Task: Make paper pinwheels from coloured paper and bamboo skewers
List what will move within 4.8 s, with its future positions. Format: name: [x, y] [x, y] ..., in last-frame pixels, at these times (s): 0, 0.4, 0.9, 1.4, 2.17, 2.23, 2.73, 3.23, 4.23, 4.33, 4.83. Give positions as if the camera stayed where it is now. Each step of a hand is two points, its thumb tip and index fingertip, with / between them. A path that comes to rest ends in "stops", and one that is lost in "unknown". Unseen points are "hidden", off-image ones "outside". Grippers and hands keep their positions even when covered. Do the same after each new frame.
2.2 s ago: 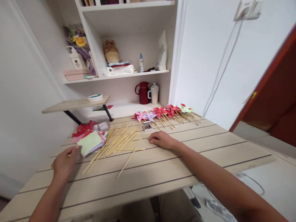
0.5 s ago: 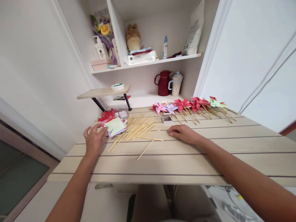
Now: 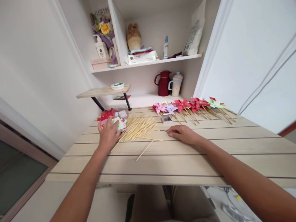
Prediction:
light green paper square: [117, 125] [112, 122] [101, 119] [143, 114] [171, 129] [170, 131] [171, 137] [172, 138] [177, 148] stops
left hand: [121, 129]/[119, 123] [118, 127]/[117, 125] [95, 119]/[98, 118] [142, 123]/[147, 121] [135, 127]/[135, 117] [125, 126]/[122, 114] [118, 128]/[114, 121] [111, 121]/[109, 125] [113, 125]/[112, 126] [117, 127]/[113, 127] [127, 124]/[124, 117]
right hand: [170, 134]/[168, 135] [170, 134]/[168, 135] [170, 132]/[168, 133] [173, 118]/[161, 124] [172, 126]/[171, 118] [171, 127]/[170, 119] [170, 129]/[167, 123] [169, 129]/[167, 124] [169, 130]/[166, 127] [169, 131]/[167, 128] [167, 129]/[165, 129]

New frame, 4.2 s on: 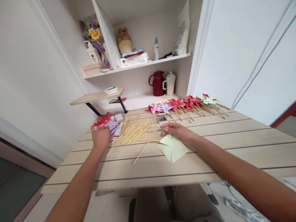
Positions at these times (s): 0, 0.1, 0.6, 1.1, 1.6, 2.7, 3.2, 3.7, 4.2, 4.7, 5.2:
light green paper square: [173, 148] [173, 148] [173, 148] [170, 150] [170, 129] [165, 134] [167, 143] [167, 143] [167, 143] [164, 144] [161, 149]
left hand: [109, 130]/[108, 131] [113, 131]/[109, 132] [122, 128]/[120, 121] [144, 125]/[146, 126] [129, 121]/[130, 120] [137, 116]/[148, 117] [163, 128]/[164, 130] [158, 127]/[160, 129] [160, 127]/[162, 128] [159, 125]/[161, 128] [156, 122]/[158, 127]
right hand: [164, 131]/[162, 128] [164, 131]/[162, 128] [162, 130]/[160, 130] [167, 142]/[155, 129] [172, 124]/[169, 112] [163, 118]/[161, 112] [164, 114]/[164, 114] [170, 137]/[167, 128] [173, 134]/[164, 126] [171, 136]/[167, 136] [175, 139]/[161, 134]

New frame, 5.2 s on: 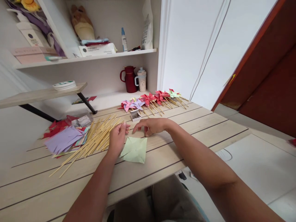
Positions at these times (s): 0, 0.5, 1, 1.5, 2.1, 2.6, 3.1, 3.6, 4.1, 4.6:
light green paper square: [135, 150] [132, 142] [131, 130] [136, 129] [131, 125] [116, 118] [117, 117] [120, 117] [119, 117] [118, 118]
left hand: [127, 122]/[130, 126] [129, 122]/[131, 128] [118, 118]/[131, 122] [132, 124]/[135, 124] [130, 122]/[132, 119] [111, 118]/[113, 111] [113, 118]/[116, 110] [116, 118]/[120, 111] [120, 118]/[120, 110] [123, 119]/[119, 111]
right hand: [148, 136]/[134, 134] [142, 139]/[140, 139] [135, 121]/[138, 120] [137, 119]/[138, 117] [135, 114]/[135, 112] [131, 128]/[121, 112] [130, 126]/[122, 121] [126, 123]/[129, 125] [125, 120]/[129, 123] [123, 122]/[128, 126]

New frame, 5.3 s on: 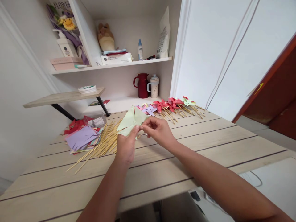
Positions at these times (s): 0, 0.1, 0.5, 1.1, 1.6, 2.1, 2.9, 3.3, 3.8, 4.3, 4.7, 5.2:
light green paper square: [133, 121] [133, 122] [149, 130] [148, 129] [149, 116] [142, 124] [138, 125] [142, 125] [142, 126] [141, 126] [141, 127] [127, 124]
left hand: [140, 125]/[135, 116] [140, 124]/[137, 120] [151, 134]/[148, 128] [149, 134]/[141, 118] [134, 121]/[139, 122] [143, 126]/[141, 126] [137, 125]/[137, 126] [141, 126]/[140, 128] [143, 126]/[142, 126] [143, 127]/[140, 126] [141, 126]/[138, 127] [126, 123]/[124, 124]
right hand: [139, 127]/[144, 129] [142, 123]/[144, 121] [145, 130]/[146, 104] [146, 130]/[146, 129] [150, 117]/[150, 116] [143, 124]/[144, 123] [143, 124]/[146, 126] [142, 125]/[143, 126] [141, 126]/[142, 126] [141, 127]/[142, 127] [141, 127]/[143, 126] [141, 131]/[134, 126]

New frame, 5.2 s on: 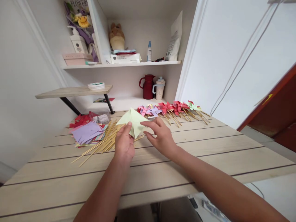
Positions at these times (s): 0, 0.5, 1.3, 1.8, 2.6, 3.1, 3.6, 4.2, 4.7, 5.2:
light green paper square: [133, 123] [138, 122] [140, 120] [142, 120] [143, 119] [140, 120] [147, 127] [151, 124] [150, 125] [148, 128]
left hand: [133, 121]/[130, 122] [140, 123]/[137, 124] [143, 122]/[139, 124] [146, 124]/[143, 124] [148, 125]/[145, 126] [140, 124]/[139, 126] [146, 127]/[149, 127] [145, 122]/[135, 112] [153, 127]/[150, 129] [150, 128]/[147, 130]
right hand: [147, 131]/[141, 124] [145, 127]/[145, 129] [146, 126]/[147, 128] [148, 124]/[150, 128] [147, 124]/[151, 129] [152, 121]/[154, 107] [149, 125]/[148, 124] [151, 124]/[151, 124] [152, 127]/[152, 127] [149, 127]/[150, 126]

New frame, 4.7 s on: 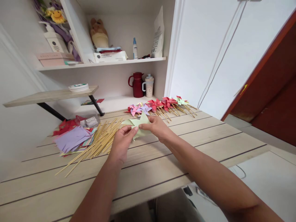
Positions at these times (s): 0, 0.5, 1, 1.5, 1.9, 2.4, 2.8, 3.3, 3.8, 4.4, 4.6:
light green paper square: [137, 125] [136, 128] [126, 125] [126, 125] [127, 123] [128, 124] [129, 124] [130, 124] [129, 125] [135, 129] [134, 128]
left hand: [141, 127]/[138, 129] [137, 127]/[135, 130] [125, 125]/[123, 125] [126, 125]/[124, 123] [130, 125]/[128, 126] [131, 124]/[128, 128] [132, 125]/[131, 127] [133, 126]/[133, 128] [128, 126]/[129, 128] [133, 128]/[137, 130] [134, 128]/[137, 131]
right hand: [140, 127]/[141, 126] [137, 127]/[138, 126] [138, 128]/[131, 125] [133, 134]/[128, 134] [133, 129]/[134, 131] [132, 129]/[135, 130] [133, 127]/[138, 129] [133, 127]/[137, 130] [139, 121]/[137, 110] [136, 127]/[135, 128] [136, 127]/[137, 129]

